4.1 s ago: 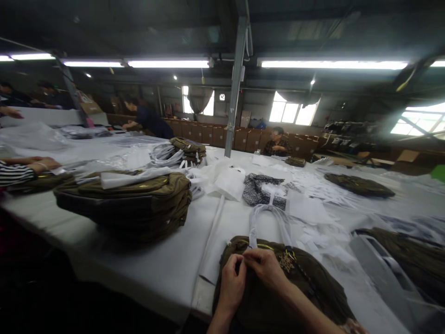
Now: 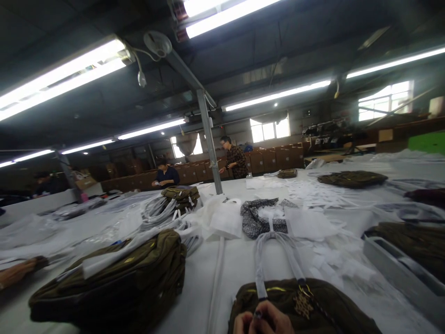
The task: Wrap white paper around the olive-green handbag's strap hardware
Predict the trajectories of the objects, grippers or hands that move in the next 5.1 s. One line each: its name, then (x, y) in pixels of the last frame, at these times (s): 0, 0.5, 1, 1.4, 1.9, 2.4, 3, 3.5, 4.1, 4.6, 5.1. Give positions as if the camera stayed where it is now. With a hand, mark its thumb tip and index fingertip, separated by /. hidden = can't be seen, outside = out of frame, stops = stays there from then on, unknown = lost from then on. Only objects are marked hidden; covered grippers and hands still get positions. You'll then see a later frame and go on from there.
olive-green handbag with leopard charm: (299, 311) (299, 311) (299, 311) (299, 311) outside outside (260, 325) (271, 323) (292, 307) (312, 330) outside
small white paper wrap: hidden hidden (262, 312) (257, 314) (257, 314) (255, 313) (244, 321) stops

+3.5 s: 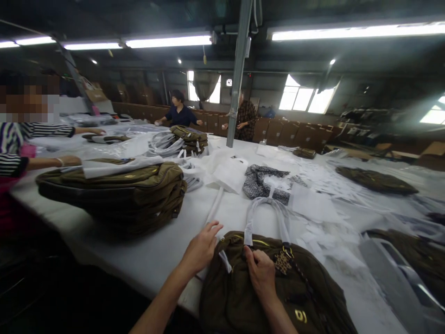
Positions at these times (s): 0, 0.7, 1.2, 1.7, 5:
left hand: (218, 240)/(226, 230) (193, 267)/(207, 269) unknown
right hand: (247, 250)/(252, 268) (247, 248)/(249, 266) (299, 273)/(299, 265) (306, 295)/(299, 286) (307, 278)/(297, 276)

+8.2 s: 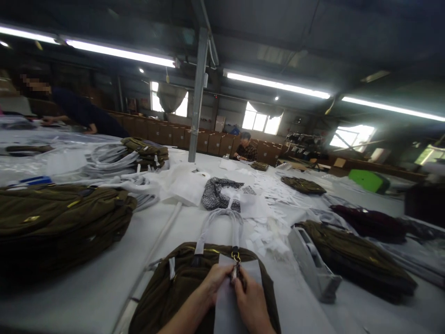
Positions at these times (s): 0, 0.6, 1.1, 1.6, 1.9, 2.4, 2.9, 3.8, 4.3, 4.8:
large white wrapping sheet: (235, 295) (178, 260) (178, 254) stops
thin plastic tag string: hidden hidden (284, 266) (263, 277) (266, 297) (276, 329) (258, 288) (239, 266) stops
left hand: (238, 268)/(238, 269) (174, 238)/(172, 236) (185, 220)/(180, 211) (279, 301)/(279, 316) outside outside (237, 282)/(235, 280) (240, 268)/(234, 266) stops
right hand: (238, 277)/(236, 267) (279, 272)/(277, 279) (286, 270)/(284, 273) (278, 328)/(274, 332) (275, 333)/(266, 319) outside (264, 288)/(258, 292) (245, 270)/(242, 277) stops

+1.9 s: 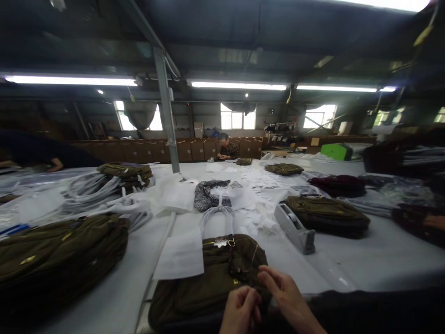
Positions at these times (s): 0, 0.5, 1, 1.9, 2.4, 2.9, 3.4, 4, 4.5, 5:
thin plastic tag string: (254, 257) (260, 273) (247, 253) (235, 247) (234, 246) (234, 247) (233, 244) (232, 238) (233, 237) (232, 242)
left hand: (256, 286)/(259, 303) (261, 319)/outside (232, 256)/(231, 256) (235, 247)/(232, 249) (235, 246)/(231, 248) (235, 246)/(232, 248) (231, 242)/(230, 249) (230, 237)/(230, 244) (228, 240)/(230, 234) (229, 244)/(234, 245)
right hand: (261, 277)/(257, 273) (249, 293)/(247, 297) (251, 252)/(248, 256) (240, 248)/(239, 254) (240, 247)/(239, 254) (239, 248)/(238, 255) (238, 243)/(236, 250) (235, 239)/(233, 240) (236, 238)/(234, 241) (237, 242)/(235, 245)

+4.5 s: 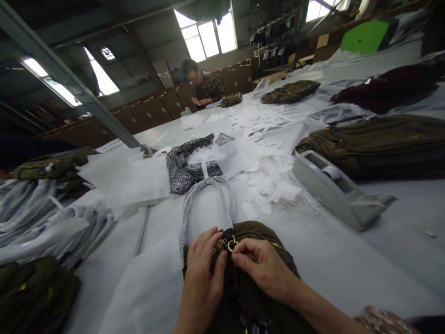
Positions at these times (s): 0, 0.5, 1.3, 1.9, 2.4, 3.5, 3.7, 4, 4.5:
thin plastic tag string: (230, 251) (231, 258) (233, 258) (236, 262) (233, 255) (234, 247) (237, 248) (236, 246) (224, 241)
left hand: (222, 255)/(224, 240) (225, 265)/(235, 260) (227, 256)/(234, 253) (235, 264)/(233, 260) (231, 256)/(230, 262) (231, 253)/(232, 253) (231, 249)/(229, 248) (231, 249)/(231, 245) (221, 243)/(222, 246)
right hand: (235, 256)/(233, 260) (240, 257)/(237, 263) (241, 262)/(240, 270) (243, 265)/(241, 272) (239, 257)/(236, 265) (243, 246)/(236, 251) (249, 247)/(245, 257) (247, 250)/(243, 258) (229, 242)/(225, 244)

